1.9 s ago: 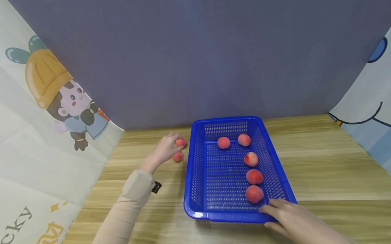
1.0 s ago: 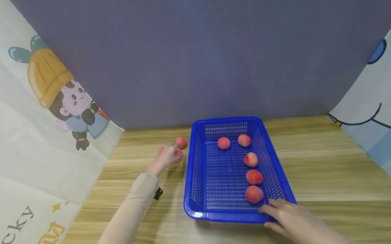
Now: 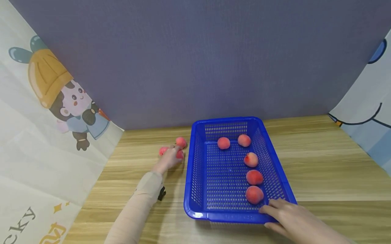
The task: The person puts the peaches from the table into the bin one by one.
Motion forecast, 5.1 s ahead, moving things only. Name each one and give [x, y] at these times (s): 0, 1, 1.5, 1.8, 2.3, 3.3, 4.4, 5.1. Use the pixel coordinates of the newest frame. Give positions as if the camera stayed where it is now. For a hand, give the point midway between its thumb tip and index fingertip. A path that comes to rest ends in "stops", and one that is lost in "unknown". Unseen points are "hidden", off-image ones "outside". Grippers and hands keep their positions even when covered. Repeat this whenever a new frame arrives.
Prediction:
pink-red peach: [179, 155] [180, 147] [181, 144] [182, 141] [187, 136] [219, 134] [229, 147] [230, 156]
left hand: [184, 154] [185, 147] [185, 144] [187, 140] [192, 137] [224, 135] [235, 145] [237, 151]

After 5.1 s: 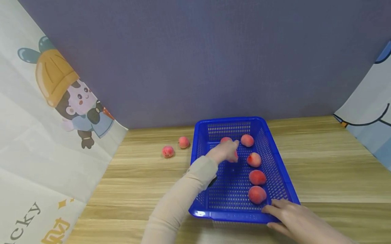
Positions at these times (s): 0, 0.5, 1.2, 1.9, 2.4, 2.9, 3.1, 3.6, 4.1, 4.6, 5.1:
left hand: [239, 151] [239, 153] [237, 154] [238, 155] [240, 155] [244, 153] [245, 148] [241, 145] [229, 140] [213, 138] [192, 134]

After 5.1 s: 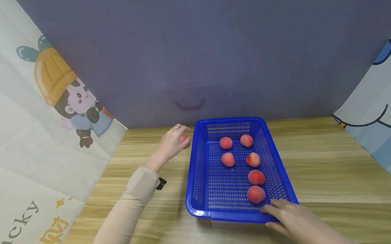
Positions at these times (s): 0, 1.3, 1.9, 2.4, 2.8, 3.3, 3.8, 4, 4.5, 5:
pink peach with dark spots: [167, 151] [167, 151] [168, 151] [169, 150] [168, 149] [168, 148] [169, 145] [170, 145] [173, 142] [180, 140]
left hand: [192, 134] [174, 143] [172, 147] [172, 150] [172, 150] [171, 148] [172, 146] [174, 145] [177, 143] [184, 142]

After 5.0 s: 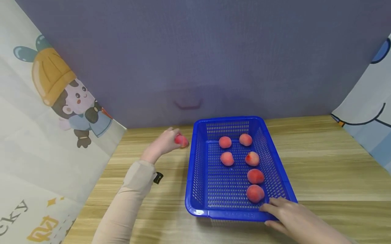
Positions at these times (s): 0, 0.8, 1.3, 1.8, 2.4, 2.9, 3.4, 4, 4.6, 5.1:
pink peach with dark spots: [179, 140] [195, 139] [208, 139] [219, 142] [229, 152] [234, 160] [236, 168] [234, 176] [232, 179] [230, 179]
left hand: [184, 141] [200, 139] [213, 141] [224, 144] [234, 155] [237, 163] [241, 169] [241, 177] [238, 180] [235, 181]

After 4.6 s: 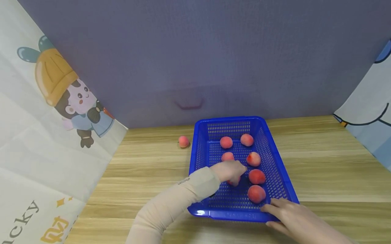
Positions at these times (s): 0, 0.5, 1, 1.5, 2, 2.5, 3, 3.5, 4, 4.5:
left hand: [239, 181] [236, 182] [237, 182] [239, 181] [239, 173] [230, 158] [210, 139] [192, 130] [189, 135] [189, 139]

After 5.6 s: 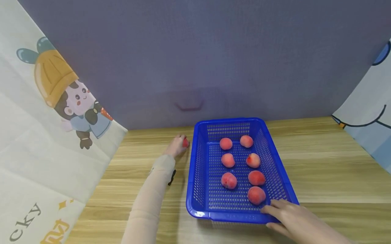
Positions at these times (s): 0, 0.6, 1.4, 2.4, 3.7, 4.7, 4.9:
coral-pink peach: [185, 143] [185, 143] [187, 137] [189, 131] [217, 145] [238, 174] [240, 181]
left hand: [187, 143] [188, 143] [191, 137] [193, 131] [223, 146] [241, 176] [244, 184]

